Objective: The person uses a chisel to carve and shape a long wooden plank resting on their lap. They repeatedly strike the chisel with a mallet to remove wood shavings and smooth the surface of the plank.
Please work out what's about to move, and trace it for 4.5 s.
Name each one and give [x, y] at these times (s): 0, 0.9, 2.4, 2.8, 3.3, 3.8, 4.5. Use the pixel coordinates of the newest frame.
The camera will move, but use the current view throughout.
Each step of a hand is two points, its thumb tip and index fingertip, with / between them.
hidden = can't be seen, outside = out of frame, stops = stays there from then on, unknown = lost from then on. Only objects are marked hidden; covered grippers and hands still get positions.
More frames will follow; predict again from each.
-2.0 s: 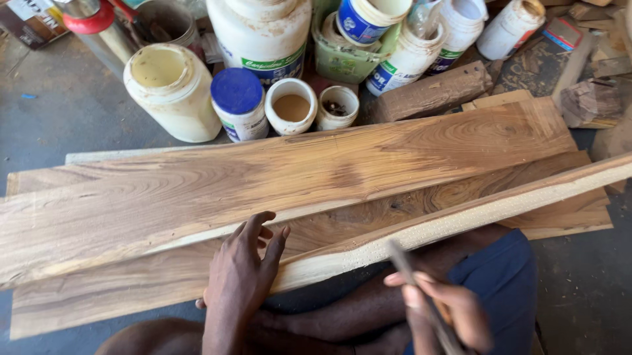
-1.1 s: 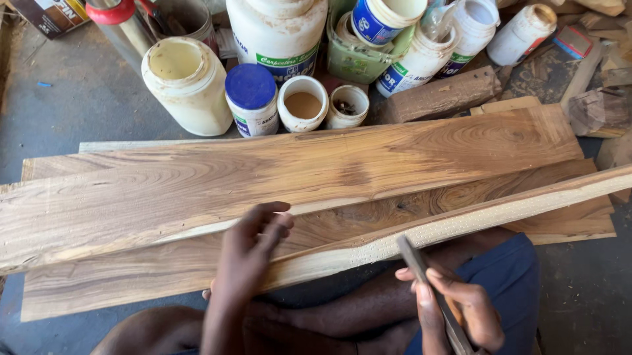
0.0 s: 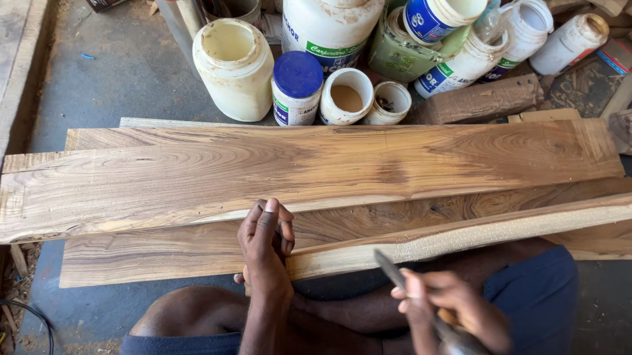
long narrow wooden plank with pale edge: [464, 233] [461, 234] [536, 262] [525, 244] [553, 232] [520, 231] [497, 233]
steel chisel with wooden handle: [438, 321] [447, 312] outside [510, 249] [534, 258] outside [438, 346]
left hand: [270, 202]/[285, 220] [281, 202]/[296, 221] [356, 240]/[340, 248] [329, 309]/[351, 257] [342, 301]/[363, 247] [332, 300]/[362, 239] [357, 295]/[382, 241]
right hand: [419, 293]/[428, 292] [445, 300]/[448, 296] outside [499, 228]/[509, 219] [526, 211]/[547, 203] [406, 306]/[412, 297] [411, 306]/[417, 302]

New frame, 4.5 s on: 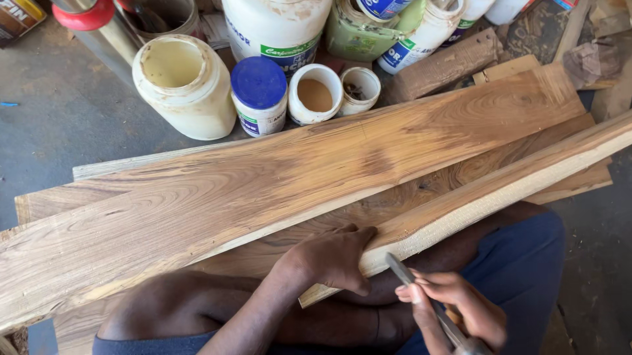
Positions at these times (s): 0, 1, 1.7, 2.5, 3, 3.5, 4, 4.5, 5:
steel chisel with wooden handle: [449, 328] [450, 326] [464, 327] [431, 327] [428, 327] [453, 317] [427, 324] [466, 320] [437, 333]
left hand: [361, 292]/[371, 229] [348, 300]/[361, 230] [353, 299]/[360, 233] [356, 299]/[359, 241] [353, 303]/[356, 240] [354, 303]/[358, 243] [358, 301]/[360, 234] [353, 299]/[359, 240] [354, 299]/[359, 239]
right hand: [416, 295]/[421, 291] [427, 307]/[436, 300] [444, 300]/[420, 278] [424, 308]/[414, 283] [412, 292]/[403, 273] [436, 289]/[431, 278] [401, 292]/[399, 272] [446, 286]/[421, 276] [436, 305]/[414, 292]

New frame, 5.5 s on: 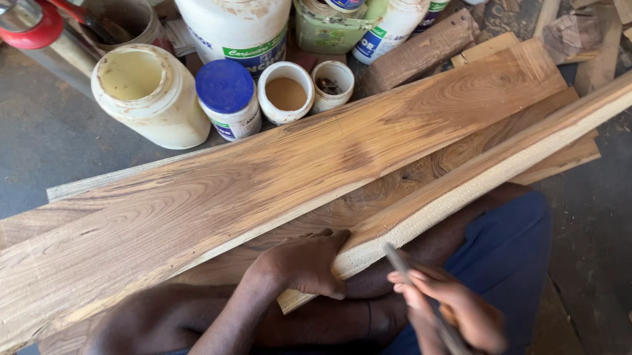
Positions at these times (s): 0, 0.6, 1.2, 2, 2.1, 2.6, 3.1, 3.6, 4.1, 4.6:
steel chisel with wooden handle: [439, 321] [421, 320] [446, 309] [423, 319] [424, 320] [453, 324] [430, 327] [446, 315] [439, 322] [431, 307]
right hand: [420, 297]/[413, 283] [404, 296]/[395, 277] [424, 277]/[419, 262] [398, 290]/[398, 272] [411, 275]/[408, 260] [426, 291]/[419, 276] [402, 288]/[399, 272] [415, 283]/[413, 272] [431, 273]/[414, 255] [406, 277]/[398, 265]

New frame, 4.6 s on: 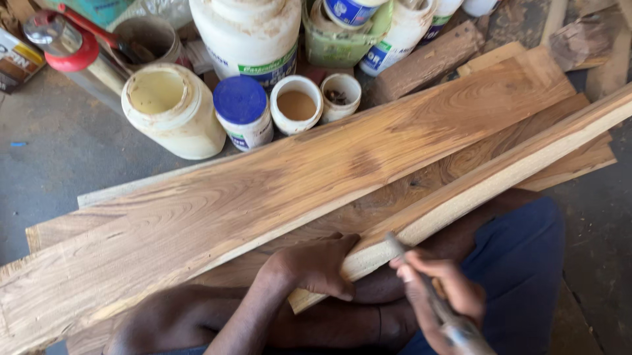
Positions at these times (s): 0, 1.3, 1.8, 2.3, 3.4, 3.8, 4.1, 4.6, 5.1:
long narrow wooden plank with pale edge: [470, 189] [470, 186] [470, 188] [469, 188] [459, 203] [452, 203] [448, 205] [447, 200] [449, 200]
steel chisel with wooden handle: [441, 310] [429, 314] [428, 318] [444, 313] [495, 309] [405, 325] [397, 330] [420, 323] [399, 322]
left hand: [351, 298]/[355, 232] [351, 298]/[354, 234] [350, 298]/[353, 235] [350, 297]/[354, 240] [467, 247]/[467, 210] [443, 227]/[432, 195] [429, 234]/[418, 200] [425, 231]/[417, 220] [427, 231]/[422, 224]
right hand: [415, 280]/[407, 268] [407, 280]/[397, 263] [395, 288]/[398, 277] [414, 284]/[414, 279] [462, 304]/[439, 303] [405, 312]/[400, 299] [377, 306]/[389, 303] [409, 326]/[410, 314] [399, 315]/[394, 296]

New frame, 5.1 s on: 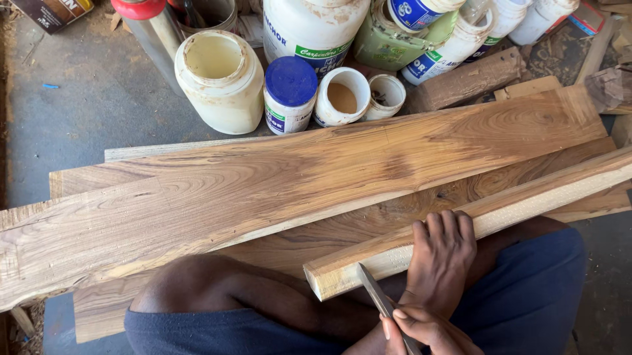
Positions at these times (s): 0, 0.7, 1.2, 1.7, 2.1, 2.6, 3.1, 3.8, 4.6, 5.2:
long narrow wooden plank with pale edge: [481, 214] [481, 213] [485, 211] [484, 212] [486, 213] [492, 215] stops
steel chisel with wooden handle: [403, 330] [417, 323] [407, 330] [421, 331] [435, 331] [426, 334] [416, 342] [399, 338] [412, 336] [433, 328]
right hand: [404, 323]/[401, 304] [410, 318]/[401, 297] [406, 311]/[406, 300] [421, 336]/[418, 322] [438, 345]/[425, 326] [427, 347]/[409, 326] [414, 333]/[408, 313] [396, 331]/[396, 314] [406, 323]/[398, 305] [417, 321]/[406, 304]

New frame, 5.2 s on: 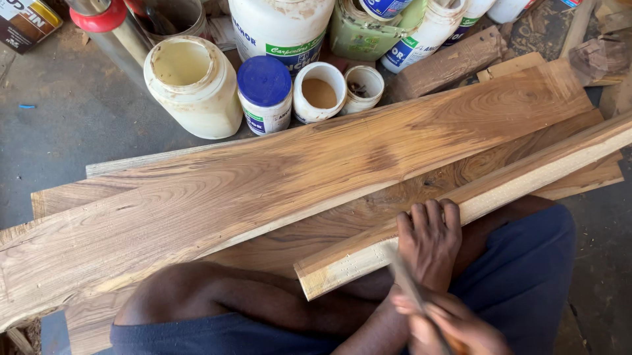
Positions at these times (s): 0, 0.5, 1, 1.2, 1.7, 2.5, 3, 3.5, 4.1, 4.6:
steel chisel with wooden handle: [426, 313] [412, 319] [424, 323] [405, 329] [423, 331] [428, 323] [417, 328] [414, 321] [425, 322] [425, 327]
right hand: [409, 307]/[397, 292] [393, 301]/[401, 294] [427, 322]/[423, 308] [405, 318]/[404, 308] [414, 334]/[422, 321] [427, 326]/[416, 313] [402, 314]/[405, 305] [399, 310]/[405, 293] [406, 314]/[410, 302] [409, 316]/[415, 299]

